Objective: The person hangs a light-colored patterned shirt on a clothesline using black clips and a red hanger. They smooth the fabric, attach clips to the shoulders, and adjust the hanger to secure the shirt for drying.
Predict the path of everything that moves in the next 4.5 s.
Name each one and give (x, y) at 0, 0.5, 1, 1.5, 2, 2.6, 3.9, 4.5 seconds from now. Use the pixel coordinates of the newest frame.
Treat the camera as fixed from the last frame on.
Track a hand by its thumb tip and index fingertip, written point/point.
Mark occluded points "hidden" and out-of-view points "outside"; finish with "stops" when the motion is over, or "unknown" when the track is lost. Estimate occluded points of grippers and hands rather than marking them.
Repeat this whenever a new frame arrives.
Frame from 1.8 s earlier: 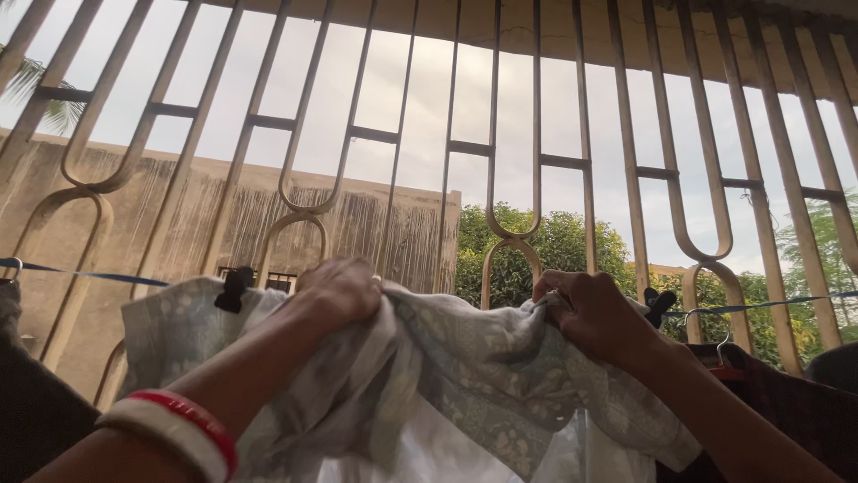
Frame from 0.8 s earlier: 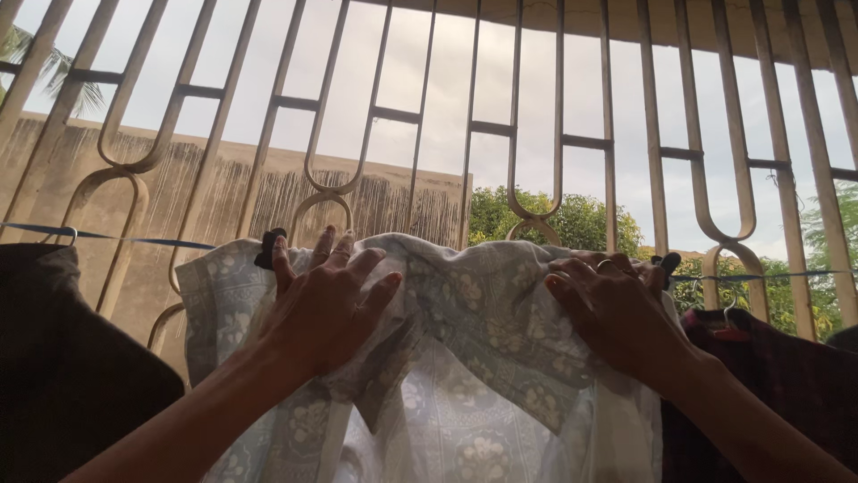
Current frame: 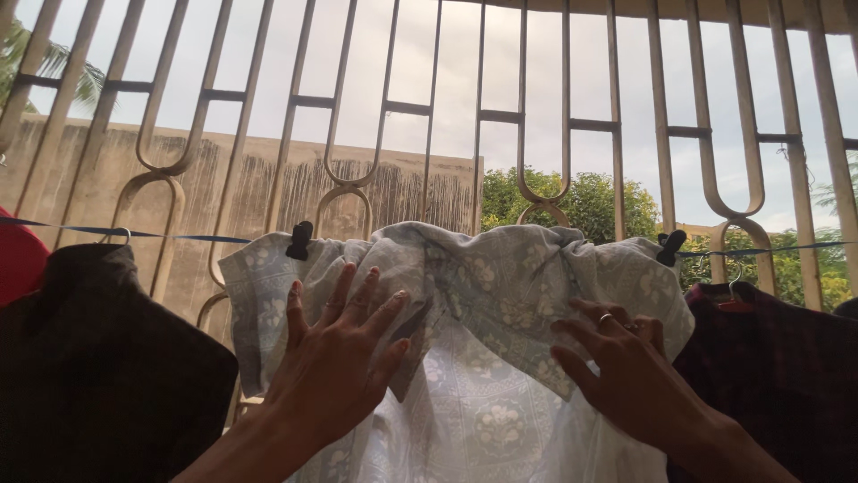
left hand: (400, 346)/(402, 289) (425, 381)/(406, 297) (470, 452)/(425, 358) outside outside outside outside unknown
right hand: (558, 359)/(551, 327) (563, 393)/(567, 316) outside/(610, 392) outside outside unknown

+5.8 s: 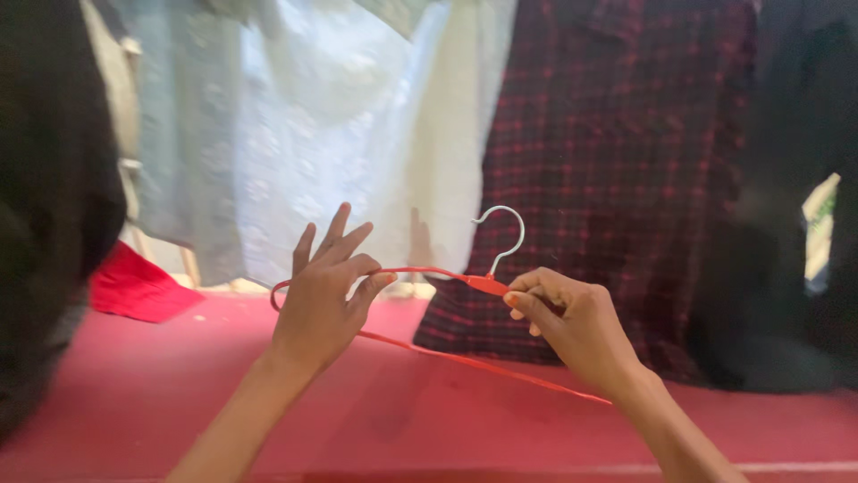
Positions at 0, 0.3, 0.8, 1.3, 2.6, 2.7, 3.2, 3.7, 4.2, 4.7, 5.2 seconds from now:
light floral-patterned shirt: (322, 121) (322, 121) (322, 121) (322, 121) outside outside outside outside outside outside outside
red hanger with metal hook: (469, 311) (380, 225) (367, 148) (380, 63) outside outside outside outside outside outside outside
left hand: (392, 277)/(379, 280) (283, 189)/(274, 192) (280, 112)/(267, 111) (228, 13)/(220, 1) outside outside outside outside outside outside outside
right hand: (514, 300)/(513, 297) (399, 212)/(406, 203) (384, 134)/(389, 128) (420, 68)/(429, 57) outside outside outside outside outside outside outside

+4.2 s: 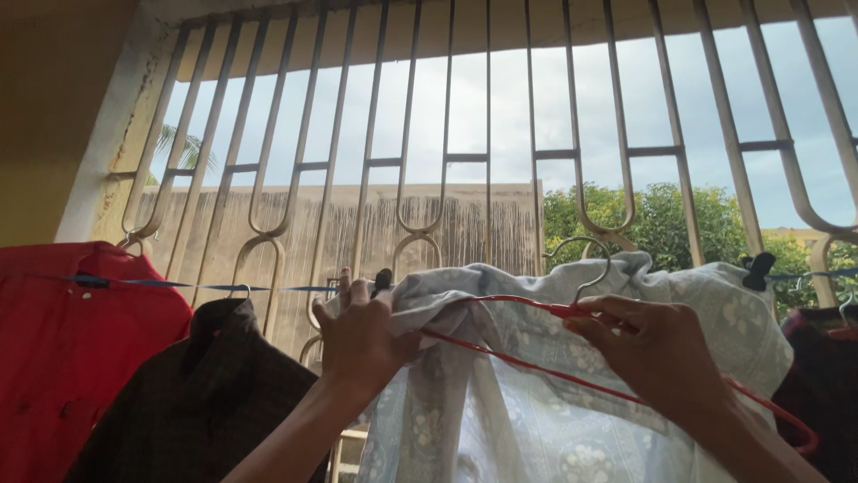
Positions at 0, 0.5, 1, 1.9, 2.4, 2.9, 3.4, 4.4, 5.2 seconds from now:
light floral-patterned shirt: (556, 382) (561, 368) (526, 359) (534, 368) (529, 375) (535, 383) (533, 379) (554, 377) (554, 377)
red hanger with metal hook: (570, 335) (559, 312) (579, 281) (542, 281) (531, 303) (541, 317) (555, 307) (550, 287) (566, 292)
left hand: (420, 335)/(392, 304) (409, 270)/(382, 279) (395, 243)/(367, 271) (445, 258)/(432, 272) (467, 266)/(456, 308) (485, 292)/(480, 278) (499, 300)/(477, 252) (616, 278)/(636, 275) (655, 286)/(674, 285)
right hand: (569, 324)/(580, 304) (570, 303)/(571, 287) (587, 268)/(593, 247) (538, 269)/(537, 256) (525, 287)/(527, 278) (555, 307)/(556, 296) (665, 316)/(663, 308) (649, 278)/(640, 274) (749, 293)/(734, 290)

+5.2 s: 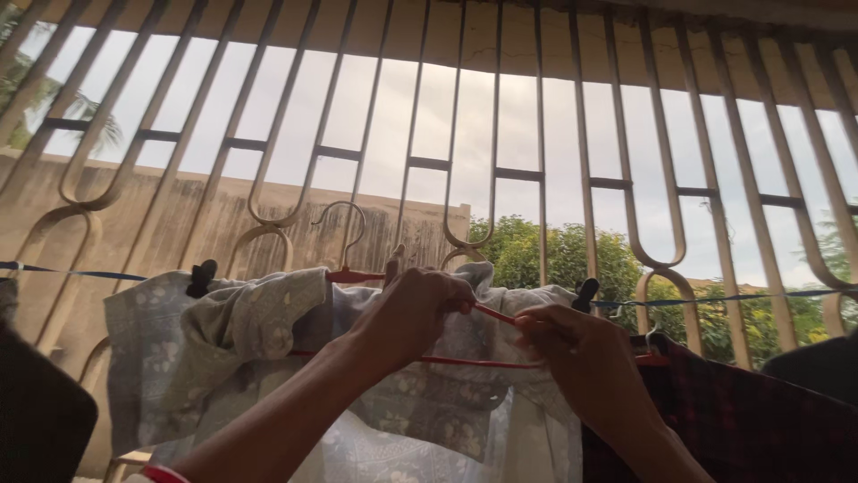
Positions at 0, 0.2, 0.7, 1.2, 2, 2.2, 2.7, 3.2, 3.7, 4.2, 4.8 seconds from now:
light floral-patterned shirt: (369, 402) (369, 402) (369, 402) (400, 404) (402, 377) (400, 374) (398, 384) (400, 379) (393, 380) (389, 395) (363, 406)
red hanger with metal hook: (355, 306) (347, 301) (340, 304) (331, 300) (329, 293) (328, 285) (334, 287) (356, 296) (352, 311) (348, 328) (329, 330)
left hand: (452, 308)/(471, 308) (450, 298)/(462, 298) (437, 303)/(463, 307) (410, 297)/(439, 304) (418, 293)/(429, 287) (418, 288)/(434, 278) (417, 275)/(418, 260) (304, 282)/(297, 282) (317, 330)/(317, 312) (289, 323)/(321, 296) (290, 307)/(297, 303)
right hand: (526, 323)/(521, 319) (539, 338)/(534, 328) (513, 409)/(506, 313) (499, 382)/(493, 308) (524, 265)/(562, 213) (499, 277)/(528, 224) (469, 287)/(498, 234) (497, 329)/(506, 259) (497, 341)/(504, 270) (493, 348)/(493, 274) (487, 347)/(482, 275)

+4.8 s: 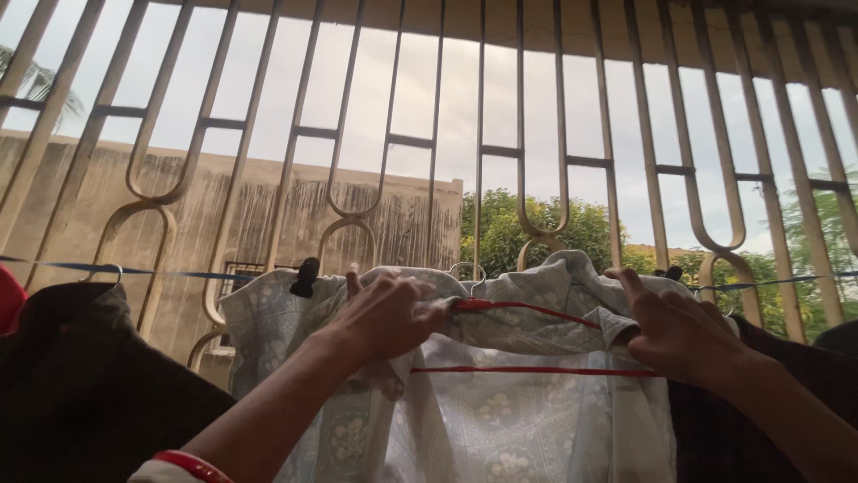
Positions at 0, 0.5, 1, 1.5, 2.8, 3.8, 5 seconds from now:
light floral-patterned shirt: (476, 396) (468, 431) (538, 456) (564, 445) (563, 438) (541, 417) (520, 412)
red hanger with metal hook: (475, 329) (480, 336) (536, 353) (579, 357) (589, 347) (543, 351) hidden
left hand: (443, 308)/(434, 302) (425, 363)/(412, 320) (471, 427)/(422, 387) (466, 423)/(433, 368) outside/(443, 428) (459, 305)/(456, 305) (449, 326)/(447, 293)
right hand: (647, 346)/(622, 274) (648, 349)/(627, 277) (642, 356)/(635, 282) (661, 364)/(628, 288) (634, 350)/(614, 289) (641, 365)/(613, 299) (627, 371)/(590, 306)

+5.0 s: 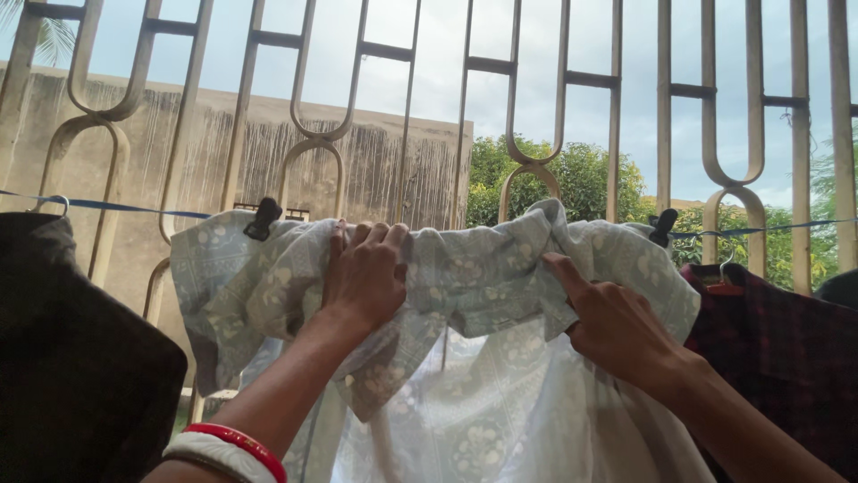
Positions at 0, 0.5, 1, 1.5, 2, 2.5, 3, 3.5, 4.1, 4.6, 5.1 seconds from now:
light floral-patterned shirt: (442, 356) (445, 321) stops
red hanger with metal hook: hidden hidden hidden hidden hidden hidden outside outside (456, 404) (476, 349) (538, 340)
left hand: (399, 269)/(400, 235) (462, 348)/(459, 300) outside/(529, 453) outside outside unknown
right hand: (583, 321)/(551, 251) (617, 373)/(572, 290) outside/(616, 428) outside unknown

